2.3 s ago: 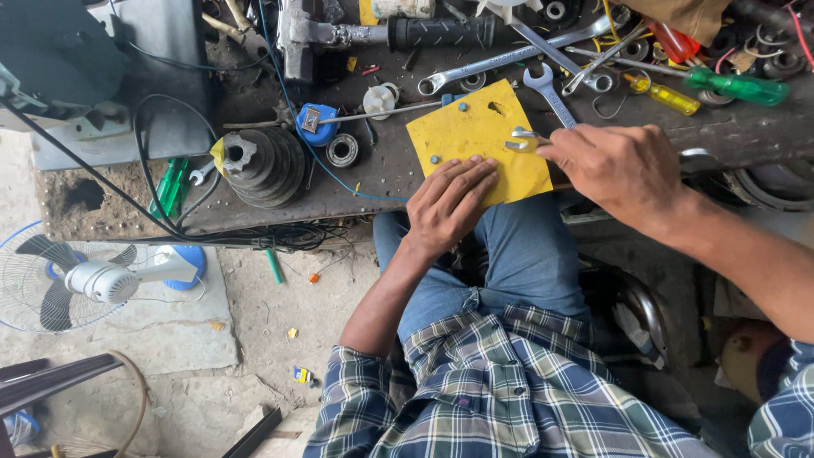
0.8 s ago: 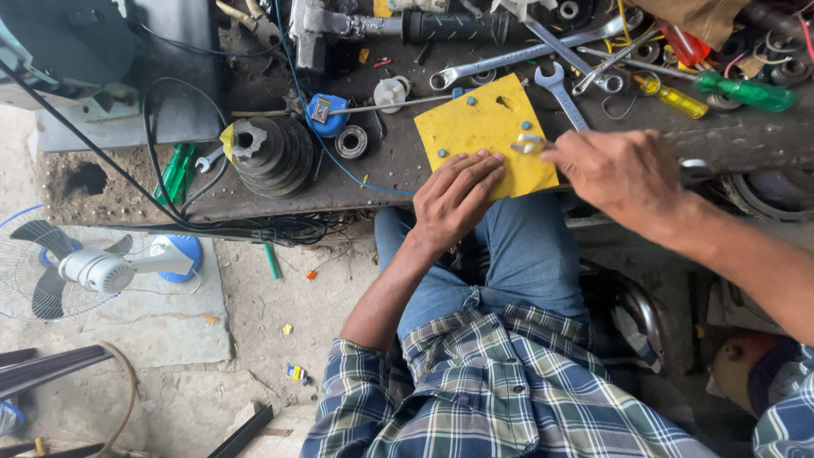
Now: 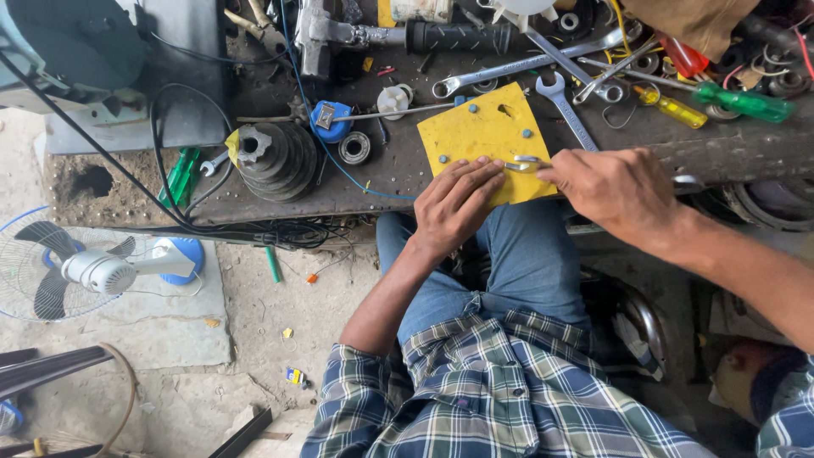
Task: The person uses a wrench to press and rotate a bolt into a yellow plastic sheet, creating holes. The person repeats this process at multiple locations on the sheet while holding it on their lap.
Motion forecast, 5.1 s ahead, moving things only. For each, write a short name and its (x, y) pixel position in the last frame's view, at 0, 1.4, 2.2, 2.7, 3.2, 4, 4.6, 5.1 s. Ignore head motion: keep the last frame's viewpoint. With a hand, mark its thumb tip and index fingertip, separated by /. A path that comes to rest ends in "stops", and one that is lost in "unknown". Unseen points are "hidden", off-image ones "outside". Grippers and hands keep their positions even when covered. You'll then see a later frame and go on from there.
steel open-ended wrench: (603, 174) (595, 172) (601, 182) (603, 195) (593, 194) (582, 193) stops
left hand: (492, 185)/(500, 170) (502, 185)/(517, 166) stops
right hand: (546, 167)/(575, 168) (609, 197)/(597, 149) (617, 196)/(600, 153) (614, 201)/(603, 162) (609, 206)/(596, 163) (601, 216)/(587, 177) (587, 217)/(577, 176) (589, 216)/(577, 176)

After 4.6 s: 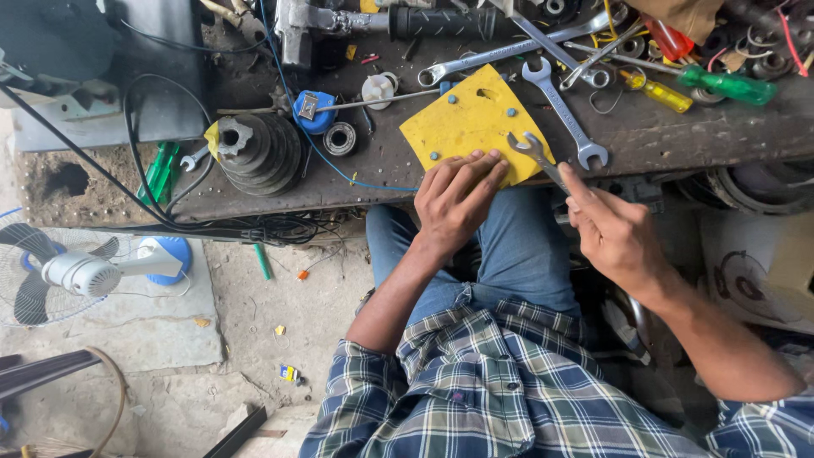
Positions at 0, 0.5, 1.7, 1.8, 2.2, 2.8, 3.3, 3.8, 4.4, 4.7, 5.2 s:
yellow sheet with bolts: (477, 131) (477, 130) (480, 131) (477, 130) (479, 132) (476, 132) (476, 133) (477, 132) (479, 136) (482, 142) (487, 150)
steel open-ended wrench: (565, 186) (566, 184) (570, 178) (562, 175) (578, 183) (563, 173) (561, 168) (562, 167) (582, 161) (577, 160) (572, 153)
left hand: (493, 177)/(506, 164) (492, 176)/(506, 161) (491, 177)/(503, 161) (490, 178)/(502, 162) (490, 177)/(500, 163) (491, 174)/(502, 160) (491, 176)/(502, 162) (491, 175)/(504, 162) (484, 162)/(486, 130) (497, 151)/(491, 103) (485, 150)/(481, 112)
right hand: (575, 205)/(565, 164) (577, 204)/(565, 164) (580, 191)/(569, 153) (574, 199)/(558, 160) (586, 189)/(577, 154) (573, 198)/(562, 157) (574, 190)/(562, 153) (577, 190)/(562, 154) (578, 183)/(579, 137) (578, 180)/(574, 139) (581, 174)/(572, 131)

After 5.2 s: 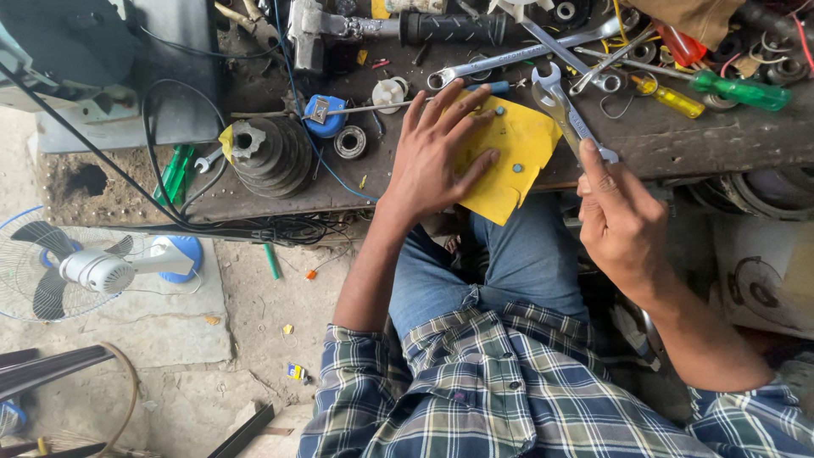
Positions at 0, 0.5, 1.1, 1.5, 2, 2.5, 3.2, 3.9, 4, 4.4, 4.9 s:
yellow sheet with bolts: (496, 153) (497, 152) (502, 150) (503, 149) (503, 148) (502, 149) (499, 148) (493, 146) (490, 145) (486, 145) (488, 137)
steel open-ended wrench: (581, 156) (570, 158) (562, 153) (574, 154) (570, 152) (569, 161) (565, 166) (595, 191) stops
left hand: (494, 153)/(490, 115) (492, 154)/(489, 113) (491, 152)/(491, 114) (485, 151)/(488, 116) (483, 147)/(488, 110) (482, 149)/(486, 114) (478, 156)/(483, 122) (534, 171)/(521, 124) (531, 174)/(519, 127) (511, 205)/(502, 158) (461, 187)/(475, 164)
right hand: (591, 177)/(582, 134) (578, 175)/(570, 137) (578, 189)/(561, 149) (583, 169)/(573, 137) (580, 177)/(569, 143) (579, 189)/(571, 154) (575, 189)/(563, 151) (593, 213)/(602, 178) (594, 212)/(603, 177) (596, 219)/(608, 181) (592, 218)/(599, 182)

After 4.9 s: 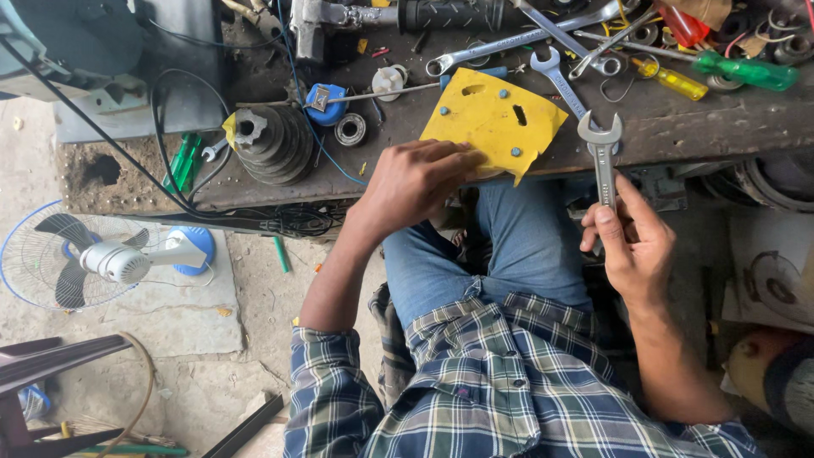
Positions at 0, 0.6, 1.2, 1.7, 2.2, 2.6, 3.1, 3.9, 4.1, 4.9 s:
yellow sheet with bolts: (491, 127) (492, 134) (495, 129) (508, 134) (508, 133) (504, 132) (506, 135) stops
steel open-ended wrench: (605, 187) (643, 181) (605, 138) (613, 170) (614, 165) (613, 97) (619, 104) (604, 74) (605, 81) (631, 101)
left hand: (464, 178)/(479, 155) (462, 189)/(484, 169) (487, 211)/(476, 155) (483, 187)/(497, 156) (484, 180)/(500, 156) stops
right hand: (598, 209)/(606, 173) (637, 207)/(637, 176) (544, 130)/(560, 125) (548, 173)/(575, 173) (551, 163)/(571, 158) (547, 111)/(572, 107) (558, 125)/(579, 120) (536, 105)/(559, 95) (541, 105)/(564, 95) (568, 125)/(595, 117)

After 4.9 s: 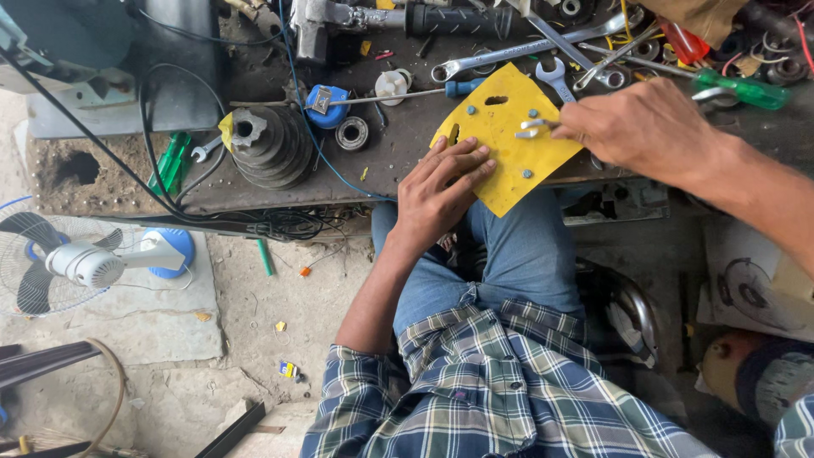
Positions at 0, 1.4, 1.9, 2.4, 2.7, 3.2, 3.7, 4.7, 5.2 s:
steel open-ended wrench: (623, 113) (621, 127) (609, 116) (602, 104) (630, 140) (593, 92) (598, 81) (602, 110) (613, 113)
left hand: (481, 184)/(492, 164) (502, 189)/(519, 167) (508, 186)/(523, 168) (513, 188)/(526, 167) (515, 187)/(529, 167) (514, 188)/(525, 167) (515, 186)/(527, 165) (473, 187)/(502, 140) (494, 201)/(513, 157)
right hand: (561, 134)/(587, 127) (561, 134)/(582, 131) (546, 127)/(562, 117) (538, 109)/(564, 104) (566, 145)/(594, 141) (533, 106)/(561, 96) (533, 104)/(550, 94) (539, 114)/(569, 112) (554, 128)/(581, 124)

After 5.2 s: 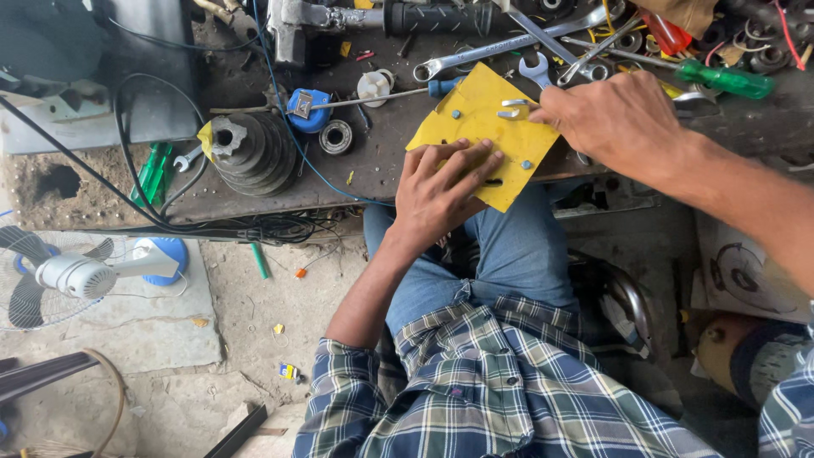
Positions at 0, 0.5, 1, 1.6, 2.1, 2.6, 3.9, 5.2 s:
steel open-ended wrench: (600, 104) (618, 122) (622, 134) (616, 135) (602, 115) (591, 99) (609, 119) (616, 155)
left hand: (485, 197)/(501, 152) (492, 198)/(508, 153) (494, 198)/(506, 154) (496, 195)/(499, 154) (498, 194)/(499, 152) (506, 192)/(498, 152) (517, 187)/(510, 160) (509, 189)/(513, 161)
right hand: (542, 121)/(569, 116) (555, 137)/(581, 131) (557, 150)/(575, 132) (554, 151)/(576, 140) (542, 128)/(567, 119) (528, 109)/(559, 105) (538, 127)/(573, 122) (548, 160)/(576, 154)

